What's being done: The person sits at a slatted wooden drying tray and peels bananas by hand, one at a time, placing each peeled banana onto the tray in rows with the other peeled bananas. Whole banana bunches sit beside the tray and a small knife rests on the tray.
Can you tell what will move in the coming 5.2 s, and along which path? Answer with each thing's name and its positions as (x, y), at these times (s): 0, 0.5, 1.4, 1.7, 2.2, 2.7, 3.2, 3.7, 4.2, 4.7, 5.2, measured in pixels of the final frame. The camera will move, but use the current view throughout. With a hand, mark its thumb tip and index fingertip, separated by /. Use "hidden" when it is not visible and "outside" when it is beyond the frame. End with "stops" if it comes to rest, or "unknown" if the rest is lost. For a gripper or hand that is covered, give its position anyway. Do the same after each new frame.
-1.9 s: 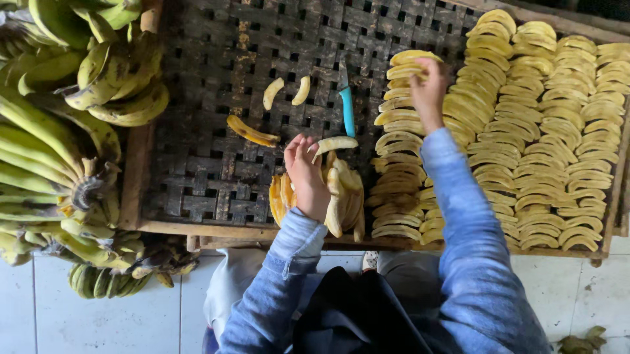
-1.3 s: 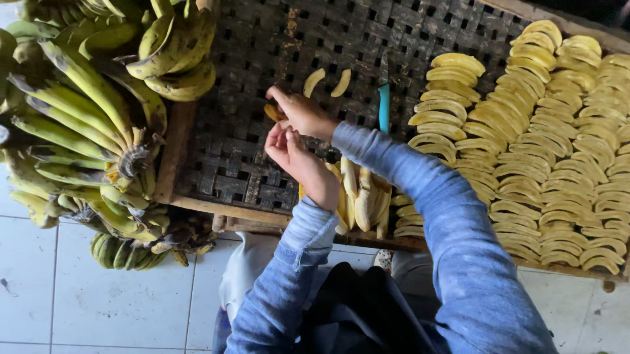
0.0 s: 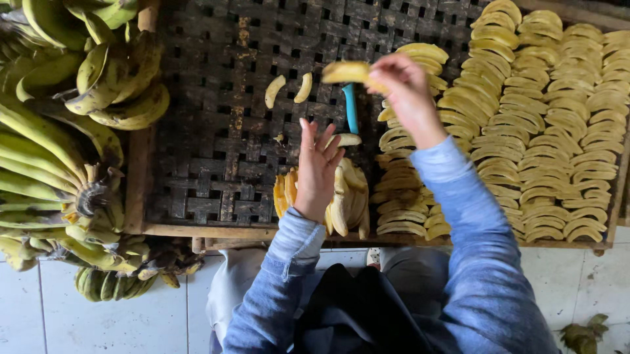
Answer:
browned long banana slice: (352, 73) (306, 139) (312, 145) (312, 145) (299, 147) (305, 147) (309, 151) (310, 151) (338, 141) (461, 31) (463, 33)
short banana piece: (304, 88) (303, 89) (457, 61) (449, 68) stops
short curved banana piece: (274, 90) (274, 90) (274, 90) (274, 90) (273, 94) (280, 92) (472, 66) (459, 68) stops
left hand: (299, 130)/(310, 125) (279, 138)/(286, 131) (288, 139)/(293, 136) (288, 141)/(294, 137) (277, 146)/(282, 141) (279, 144)/(284, 139) (281, 147)/(287, 142) (284, 147)/(290, 143) (314, 133)/(322, 120) (343, 143)/(331, 129) (316, 144)/(318, 137)
right hand: (374, 73)/(375, 68) (289, 80)/(308, 71) (455, 42)/(467, 45) (453, 48)/(460, 47) (284, 92)/(274, 81) (286, 99)/(282, 86) (463, 50)/(470, 45) (456, 55)/(464, 49) (353, 145)/(345, 132) (445, 38)/(441, 36) (472, 21)/(475, 14)

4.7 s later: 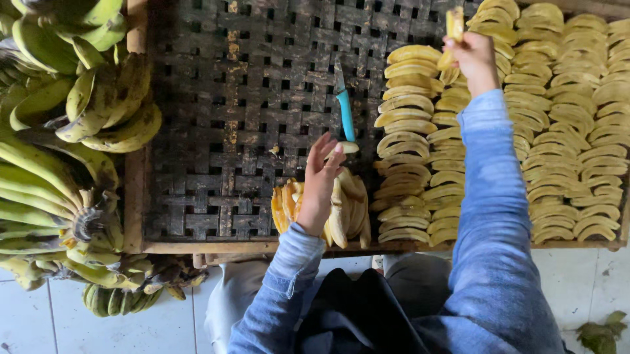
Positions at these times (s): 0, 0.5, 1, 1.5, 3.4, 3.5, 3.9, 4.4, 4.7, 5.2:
pale banana piece: (341, 148) (341, 148) (325, 153) (330, 143) (464, 24) hidden hidden hidden hidden hidden
whole peeled banana: hidden hidden hidden hidden (299, 175) (298, 172) (305, 160) (304, 159) (302, 156) (299, 155)
broken peeled banana half: hidden hidden hidden hidden hidden hidden hidden (335, 192) (334, 191) (311, 137)
left hand: (340, 150)/(328, 134) (313, 151)/(315, 144) (276, 150)/(273, 146) (292, 146)/(286, 143) (287, 152)/(289, 155) (282, 149)/(287, 153) (272, 146)/(293, 135) (264, 147)/(290, 133) (261, 145)/(289, 130) (256, 144)/(286, 128)
right hand: (440, 36)/(436, 34) (467, 17)/(470, 10) (342, 155)/(335, 144) (338, 153)/(333, 136) (464, 15)/(467, 10) unknown

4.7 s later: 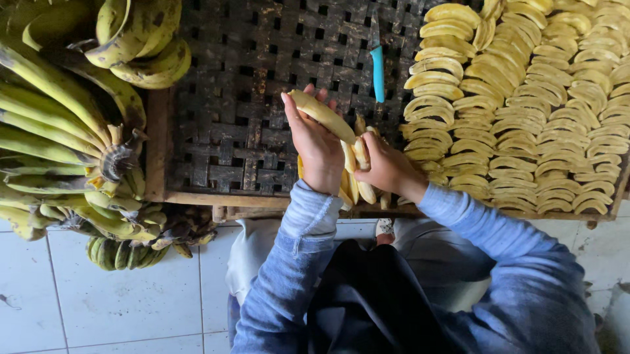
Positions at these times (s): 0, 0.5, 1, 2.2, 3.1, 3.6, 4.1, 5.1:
whole peeled banana: (323, 115) (321, 113) (329, 117) (331, 128) (338, 129) (336, 138) stops
broken peeled banana half: (361, 150) (342, 92) stops
curved yellow banana slice: hidden hidden (370, 143) outside outside stops
curved yellow banana slice: hidden hidden hidden hidden (408, 139) outside outside outside
curved yellow banana slice: hidden hidden hidden hidden (376, 166) (376, 166) (376, 166) (426, 9)
left hand: (282, 100)/(309, 87) (278, 98)/(308, 84) (287, 98)/(316, 87) (299, 106)/(328, 100) (308, 106)/(333, 102) (310, 116)/(336, 112) stops
right hand: (356, 173)/(364, 143) (371, 117)/(382, 103) (372, 158)/(376, 163) (438, 1)/outside (395, 125)/(388, 119) outside (429, 28)/(431, 20) (423, 29)/(425, 15)

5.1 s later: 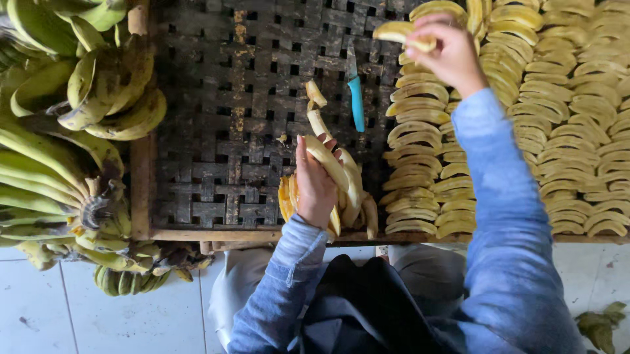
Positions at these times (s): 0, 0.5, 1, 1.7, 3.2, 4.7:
whole peeled banana: (326, 160) (322, 168) (322, 165) (332, 161) (319, 173) (311, 174)
curved yellow banana slice: (404, 34) hidden hidden hidden outside outside
pale curved banana slice: (370, 213) (370, 213) (370, 213) (390, 192) outside outside
left hand: (298, 141)/(324, 135) (295, 149)/(321, 144) (292, 146)/(320, 141) (302, 140)/(328, 136) (290, 151)/(318, 143) (282, 153)/(308, 145)

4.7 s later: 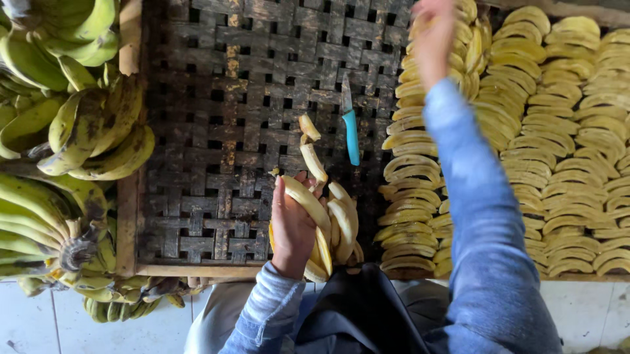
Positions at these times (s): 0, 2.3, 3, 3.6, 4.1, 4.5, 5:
knife with turquoise handle: (349, 122) (349, 122) (349, 122) (349, 122) (349, 122) (349, 122) (345, 94)
whole peeled banana: (307, 202) (293, 208) (285, 199) (284, 166) (315, 169) (275, 145) (273, 166)
small broken banana tip: (309, 128) (486, 5) (484, 10) hidden hidden hidden hidden
left hand: (277, 181)/(305, 172) (263, 187)/(287, 183) (255, 180)/(277, 173) (265, 157)/(281, 140) (311, 153)/(318, 142) (271, 124)/(265, 101) (254, 125)/(266, 122)

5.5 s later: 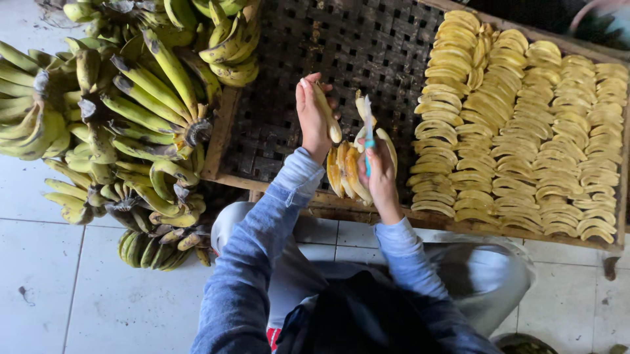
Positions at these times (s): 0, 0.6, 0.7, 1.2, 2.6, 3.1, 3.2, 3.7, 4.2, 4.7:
knife with turquoise handle: (369, 136) (347, 151) (347, 151) (337, 138) (371, 108) (350, 114) (358, 110) (332, 126) (320, 104) hidden
whole peeled banana: (326, 111) (331, 108) (331, 108) (333, 117) (312, 114) (296, 101) stops
broken peeled banana half: (361, 105) (361, 105) (361, 105) (361, 105) (362, 106) (329, 106) (324, 101) (326, 102) (330, 104) (327, 99)
left hand: (302, 79)/(317, 75) (309, 80)/(322, 78) (309, 82)/(322, 80) (315, 89)/(327, 88) (296, 76)/(279, 72) (311, 77)/(323, 78) (304, 75)/(318, 78) (304, 75)/(319, 79) (313, 74)/(326, 79) (303, 72)/(337, 71)
right hand: (370, 148)/(358, 143) (354, 160)/(354, 136) (353, 158)/(352, 135) (347, 150)/(350, 125) (354, 114)/(370, 109) (342, 115)/(344, 97) (347, 120)/(352, 99) (340, 132)/(338, 108) (341, 117)/(341, 94) (352, 91)/(359, 69)

